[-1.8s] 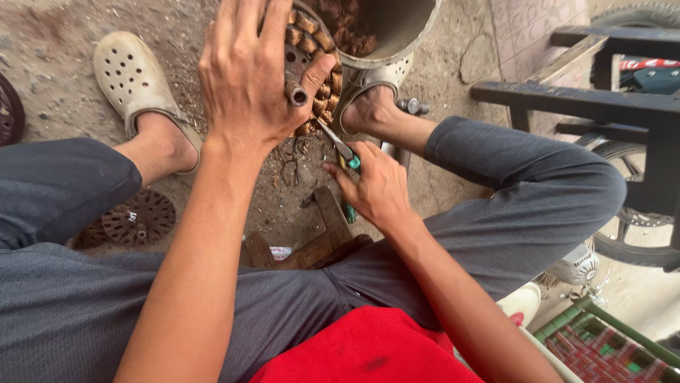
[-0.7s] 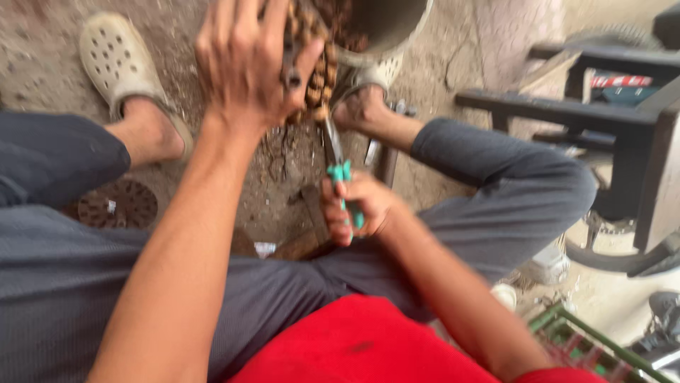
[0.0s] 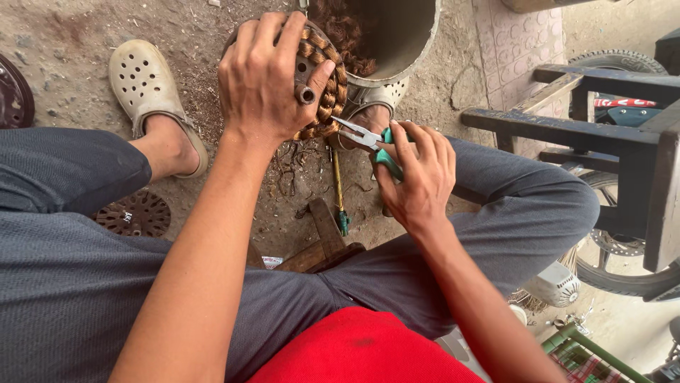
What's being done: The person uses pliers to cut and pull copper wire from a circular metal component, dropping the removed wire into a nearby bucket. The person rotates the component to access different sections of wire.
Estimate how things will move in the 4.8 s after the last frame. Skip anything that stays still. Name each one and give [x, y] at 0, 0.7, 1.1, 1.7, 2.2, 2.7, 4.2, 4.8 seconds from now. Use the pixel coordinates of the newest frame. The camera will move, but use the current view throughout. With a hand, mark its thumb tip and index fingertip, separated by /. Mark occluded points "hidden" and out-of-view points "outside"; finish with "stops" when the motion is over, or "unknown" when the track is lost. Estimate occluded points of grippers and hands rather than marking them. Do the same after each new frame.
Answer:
needle-nose pliers with teal handles: [377, 146] [351, 175] [358, 171] [384, 129] [362, 177] [340, 189] [365, 161] [345, 170]
small tuft of copper wire: [327, 126] [336, 118] [334, 120] [341, 99] [330, 119] [340, 127] [344, 119] [343, 97]
left hand: [329, 60]/[296, 13] [324, 61]/[302, 18] [317, 50]/[296, 15] [309, 31]/[286, 6] [299, 51]/[289, 21] [305, 69]/[300, 32] [294, 56]/[289, 33] [292, 52]/[278, 14]
right hand: [384, 161]/[397, 126] [351, 189]/[334, 198] [352, 190]/[345, 183] [396, 141]/[408, 126] [369, 224]/[354, 199] [351, 239]/[337, 209] [372, 183]/[374, 150] [370, 219]/[347, 193]

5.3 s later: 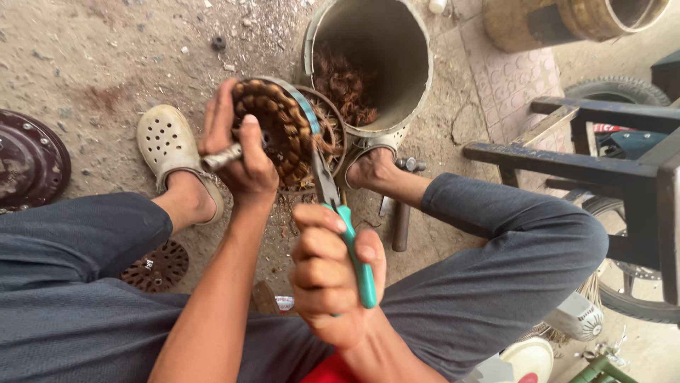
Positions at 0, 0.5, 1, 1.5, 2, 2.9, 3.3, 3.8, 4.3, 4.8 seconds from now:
round fan stator with copper coils: [272, 132] [284, 146] [285, 145] [285, 140] [286, 140] [283, 138] [292, 133] [292, 133] [294, 137] [288, 138]
needle-nose pliers with teal handles: [338, 213] [340, 231] [357, 197] [359, 193] [363, 185] [383, 190] [371, 174] [379, 146] [364, 184] [338, 185]
small tuft of copper wire: [321, 144] [339, 167] [334, 153] [342, 146] [352, 130] hidden hidden hidden hidden hidden
left hand: [250, 123]/[235, 81] [275, 127]/[259, 87] [280, 120]/[258, 86] [287, 115]/[262, 81] [284, 112]/[262, 81] [293, 110]/[269, 77] [270, 159]/[259, 87] [204, 114]/[208, 98] [307, 120]/[262, 85] [302, 120]/[262, 92]
right hand: [368, 253]/[345, 235] [341, 280]/[316, 252] [364, 223]/[363, 179] [364, 222]/[366, 184] [358, 213]/[359, 169] [366, 195]/[363, 186] [357, 179]/[354, 176] [370, 161]/[367, 138] [366, 210]/[361, 151] [325, 206]/[321, 156]

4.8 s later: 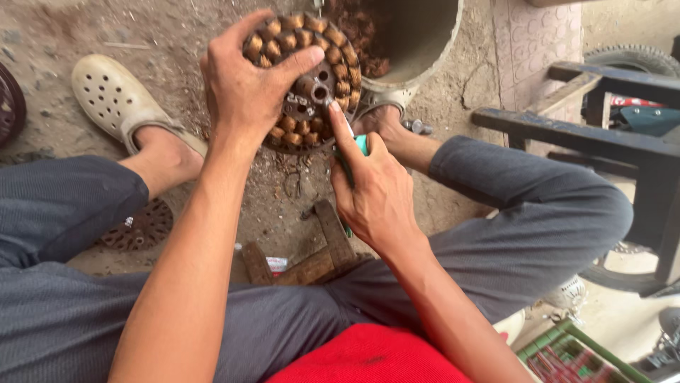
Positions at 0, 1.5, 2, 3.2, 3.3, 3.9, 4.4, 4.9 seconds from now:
round fan stator with copper coils: [297, 82] [309, 91] [309, 93] [314, 79] [315, 78] [319, 76] stops
needle-nose pliers with teal handles: [354, 146] [404, 144] [402, 139] [396, 222] [368, 214] [352, 193] [341, 189] [295, 230]
left hand: [316, 60]/[268, 20] [334, 62]/[279, 21] [336, 65]/[283, 24] [293, 64]/[274, 42] [294, 66]/[277, 46] [302, 65]/[281, 47] [320, 68]/[275, 41] [322, 56]/[286, 40]
right hand: [335, 169]/[337, 109] [390, 165]/[394, 126] [429, 125]/[391, 137] [398, 215]/[397, 205] [381, 214]/[373, 201] [339, 165]/[361, 139] [333, 150]/[349, 142] [293, 197]/[300, 187]

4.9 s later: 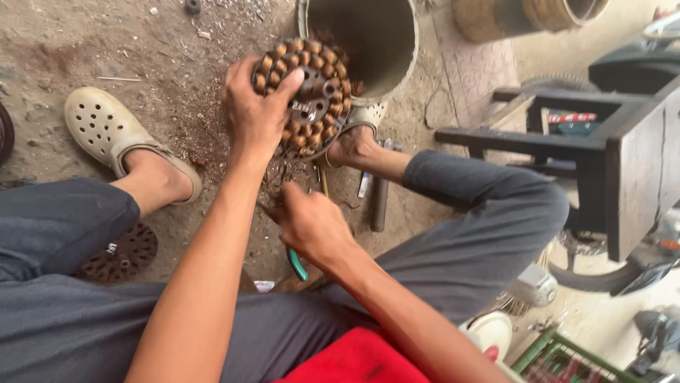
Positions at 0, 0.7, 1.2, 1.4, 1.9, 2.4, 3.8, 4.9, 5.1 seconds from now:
round fan stator with copper coils: [301, 96] [299, 88] [298, 90] [295, 90] [299, 90] [290, 91] [288, 116] stops
needle-nose pliers with teal handles: [287, 236] [316, 187] [320, 188] [316, 185] [327, 182] [381, 216] [322, 204] [351, 243] [372, 216]
left hand: [303, 72]/[268, 61] [297, 73]/[262, 60] [294, 78]/[267, 72] [293, 78]/[265, 71] [300, 80]/[273, 70] [289, 83]/[268, 65] [205, 172]/[199, 160] [292, 23]/[303, 18] [260, 82]/[259, 68]
right hand: [283, 204]/[289, 194] [314, 149]/[326, 156] [318, 154]/[325, 157] [316, 155]/[326, 160] [328, 153]/[333, 153] [389, 189]/[377, 193] [334, 216]/[317, 190] [371, 260]/[345, 229] [380, 246]/[368, 208]

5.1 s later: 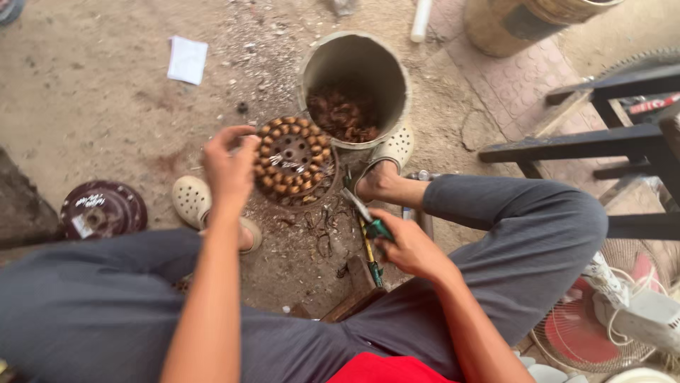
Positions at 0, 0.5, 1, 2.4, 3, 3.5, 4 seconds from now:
needle-nose pliers with teal handles: [371, 220] [341, 214] [338, 205] [330, 212] [351, 193] [349, 186] [355, 184]
left hand: [254, 136]/[252, 128] [268, 127]/[255, 117] [292, 120]/[267, 117] [291, 117]/[272, 124] [308, 132]/[275, 113] stops
right hand: [382, 245]/[368, 215] [345, 232]/[337, 202] [348, 219]/[344, 210] [331, 253]/[310, 223] [363, 193]/[364, 180] [370, 204]/[361, 165] [387, 201]/[380, 167]

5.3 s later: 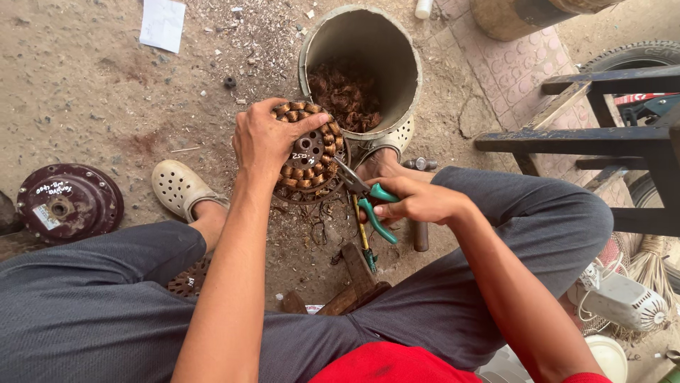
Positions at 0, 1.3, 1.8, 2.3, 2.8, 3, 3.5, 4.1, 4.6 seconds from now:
needle-nose pliers with teal handles: [365, 195] [361, 196] [358, 189] [358, 199] [351, 194] [357, 185] [355, 213] [354, 200] [364, 199]
left hand: [326, 120]/[287, 107] [321, 116]/[290, 116] [323, 116]/[288, 118] [313, 108]/[276, 106] [303, 105]/[278, 107] [305, 105]/[280, 103] stops
right hand: [373, 212]/[360, 200] [378, 225]/[371, 183] [373, 211]/[372, 165] [347, 210]/[354, 225] [360, 208]/[359, 188] [375, 199]/[364, 172] [363, 221]/[335, 232] [383, 208]/[338, 193] [389, 201]/[338, 207]

